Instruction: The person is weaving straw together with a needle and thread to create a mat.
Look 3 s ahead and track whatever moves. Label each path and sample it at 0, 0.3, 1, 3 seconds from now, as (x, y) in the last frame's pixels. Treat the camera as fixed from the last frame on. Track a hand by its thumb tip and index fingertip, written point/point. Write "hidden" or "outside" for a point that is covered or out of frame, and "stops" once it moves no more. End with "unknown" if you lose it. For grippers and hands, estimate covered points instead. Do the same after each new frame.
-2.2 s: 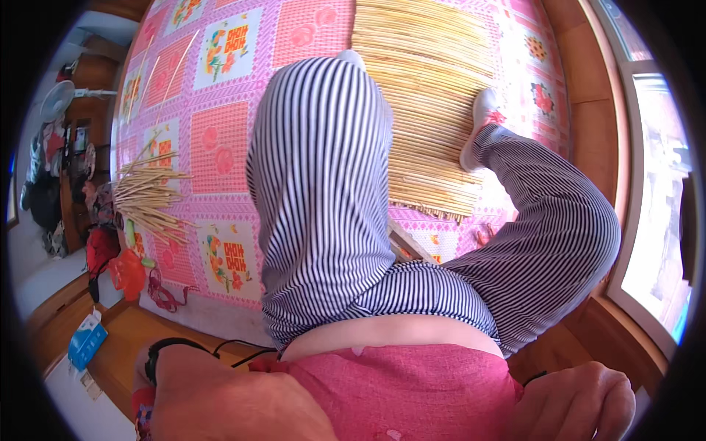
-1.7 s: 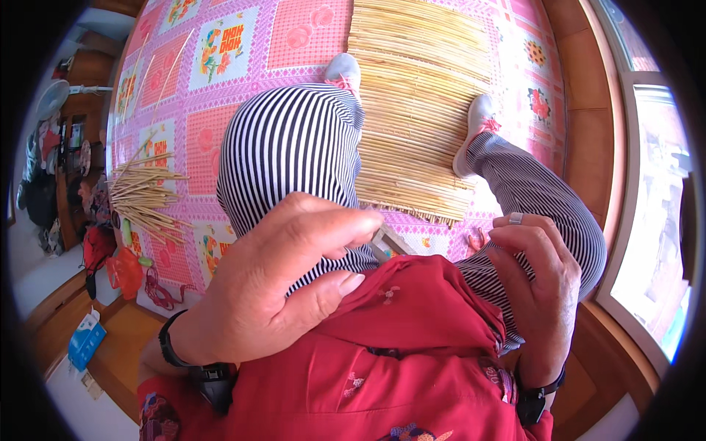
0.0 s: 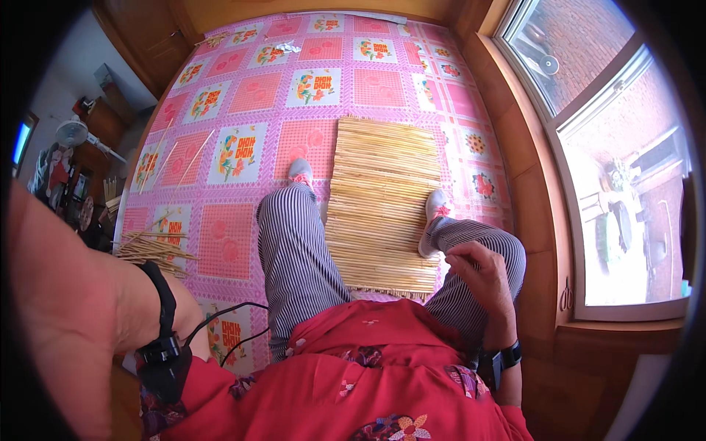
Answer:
right hand: (450, 262)/(452, 254) (453, 264)/(456, 258) (442, 264)/(446, 262) (454, 234)/(451, 237)

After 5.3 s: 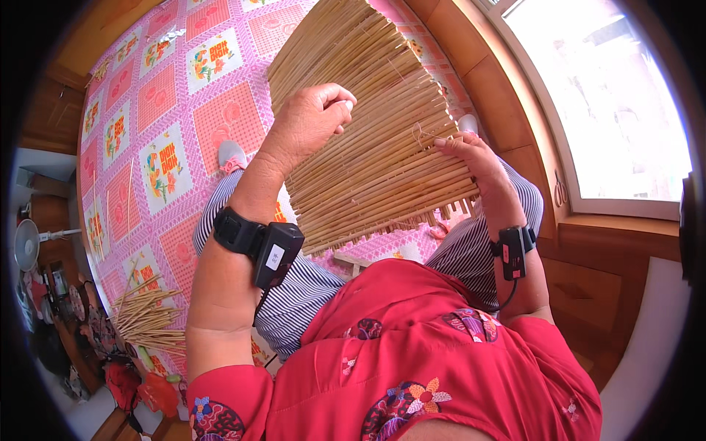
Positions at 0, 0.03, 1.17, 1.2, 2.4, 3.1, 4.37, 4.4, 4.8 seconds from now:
woven straw mat: (364, 132) (366, 133) (381, 119) (378, 117) (459, 142) (439, 74) (399, 251) (393, 254) (367, 249)
needle with pink thread: hidden hidden hidden hidden hidden hidden (528, 301) (528, 301) (512, 315)
left hand: (350, 105)/(354, 103) (353, 108)/(356, 105) (362, 187)/(389, 155) (357, 183)/(384, 153) (484, 69)/(506, 36) (466, 5)/outside (428, 365)/(458, 344) (424, 369)/(451, 349) (404, 373)/(425, 353)
right hand: (439, 142)/(437, 145) (442, 140)/(439, 144) (474, 120)/(457, 124) (474, 121)/(455, 125) (592, 242)/(609, 217) (669, 250)/(654, 217) (585, 317)/(580, 292) (573, 318)/(568, 294) (501, 318)/(495, 311)

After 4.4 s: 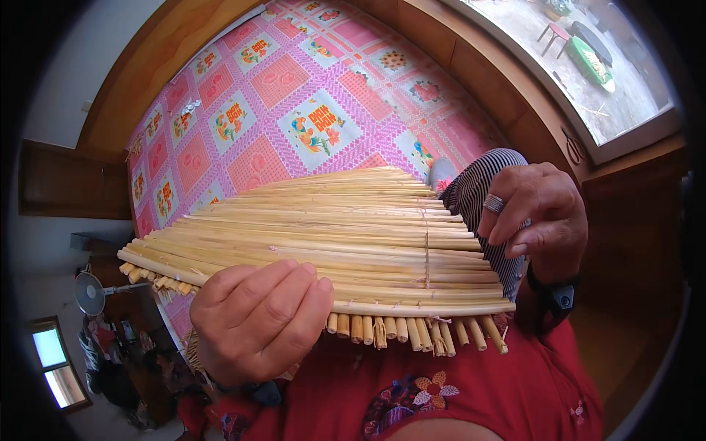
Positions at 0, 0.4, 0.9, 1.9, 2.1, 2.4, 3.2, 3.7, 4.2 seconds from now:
woven straw mat: (331, 236) (327, 232) (329, 231) (323, 236) (322, 236) (315, 228) (313, 91) (290, 109) (243, 130)
needle with pink thread: (427, 256) (413, 266) (413, 270) (419, 240) (422, 255) (388, 179) (420, 32) outside (338, 54)
left hand: (311, 303)/(323, 285) (297, 305)/(307, 288) (295, 306)/(304, 290) (287, 307)/(295, 288) (306, 318)/(319, 295) (349, 303)/(367, 275) (373, 33)/(393, 17) (348, 62)/(371, 39) (311, 192)/(316, 154)
right hand: (519, 264)/(502, 236) (439, 278)/(416, 268) (424, 270)/(424, 261) (423, 247)/(438, 220) (429, 269)/(440, 232) (382, 178)/(375, 180) (433, 10)/(415, 7) (430, 9)/(412, 3) (355, 74)/(345, 89)

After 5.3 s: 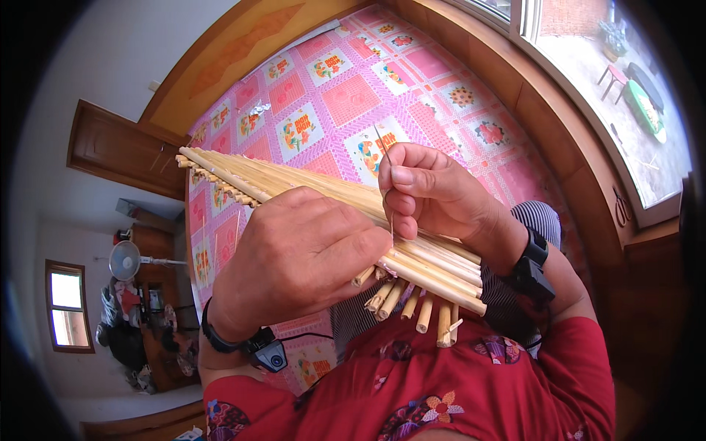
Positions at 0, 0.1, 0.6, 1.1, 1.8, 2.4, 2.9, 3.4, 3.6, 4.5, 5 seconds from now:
woven straw mat: (336, 201) (339, 195) (330, 185) (343, 141) (339, 134) (304, 178) (263, 242) (262, 247) (272, 254) (371, 171) (384, 183)
needle with pink thread: (384, 149) (393, 141) (426, 108) (464, 60) (465, 60) (391, 122) (311, 225) (301, 238) (344, 225) hidden hidden
left hand: (372, 274)/(381, 242) (374, 271)/(388, 232) (380, 229)/(404, 191) (420, 193)/(408, 172) (396, 185)/(394, 177) (284, 217)/(290, 211) unknown
right hand: (402, 168)/(386, 181) (406, 164)/(390, 176) (436, 120)/(420, 129) (475, 77)/(457, 77) (475, 75)/(458, 78) (396, 139)/(377, 143) (311, 242)/(301, 253) (306, 253)/(298, 265) (352, 231)/(339, 239) (499, 234)/(495, 210) (497, 181)/(488, 173)

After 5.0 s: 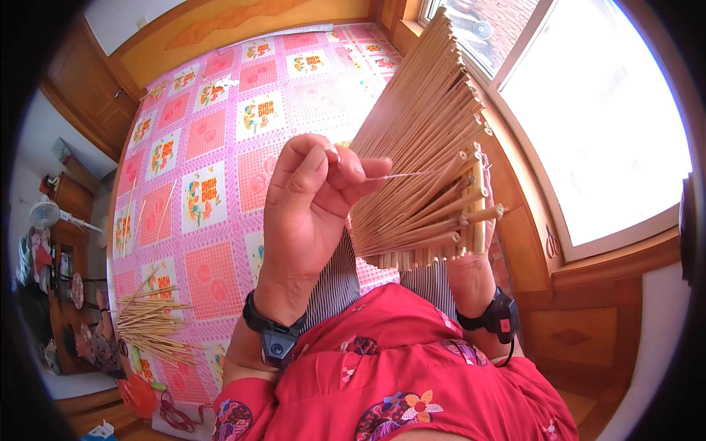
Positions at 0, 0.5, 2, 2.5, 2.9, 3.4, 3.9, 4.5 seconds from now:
woven straw mat: (419, 154) (464, 160) (457, 141) (461, 135) (459, 132) (458, 121) (434, 112) (423, 119)
needle with pink thread: hidden (502, 180) (500, 180) (467, 153) (463, 149) (449, 176) (401, 178) hidden
left hand: (312, 158)/(330, 154) (352, 137)/(371, 139) (415, 186)/(368, 94) (413, 190)/(376, 104) (395, 165)/(432, 134) (406, 169)/(423, 148) (373, 166)/(389, 153) (330, 149)/(338, 131)
right hand: (480, 184)/(477, 176) (498, 191)/(490, 185) (482, 185)/(467, 173) (464, 171)/(452, 154) (463, 168)/(449, 158) (444, 187)/(449, 174) (423, 221)/(416, 195) (543, 239)/(547, 236)

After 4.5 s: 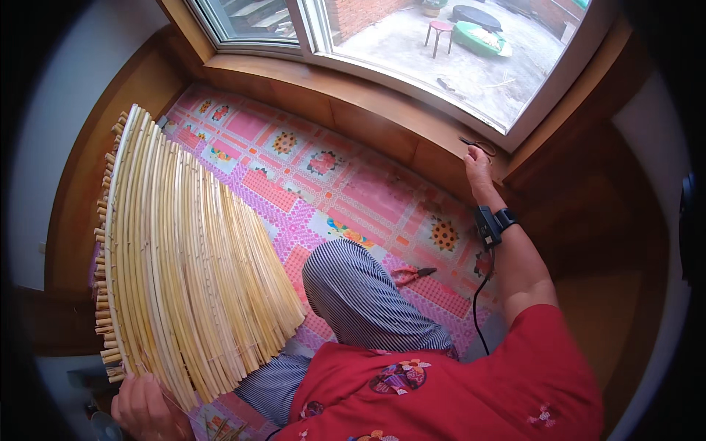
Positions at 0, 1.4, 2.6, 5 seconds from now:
woven straw mat: (188, 259) (145, 329) (178, 356) (266, 319)
needle with pink thread: hidden (172, 426) (121, 419) hidden
small scissors: (478, 147) (295, 263) (315, 313) (425, 258)
left hand: (153, 393)/(144, 382) (158, 400)/(150, 400) (131, 411)/(138, 410) (276, 387)/(270, 386)
right hand: (460, 154)/(462, 146) (324, 261)/(316, 233) (309, 307)/(321, 313) (420, 245)/(424, 241)

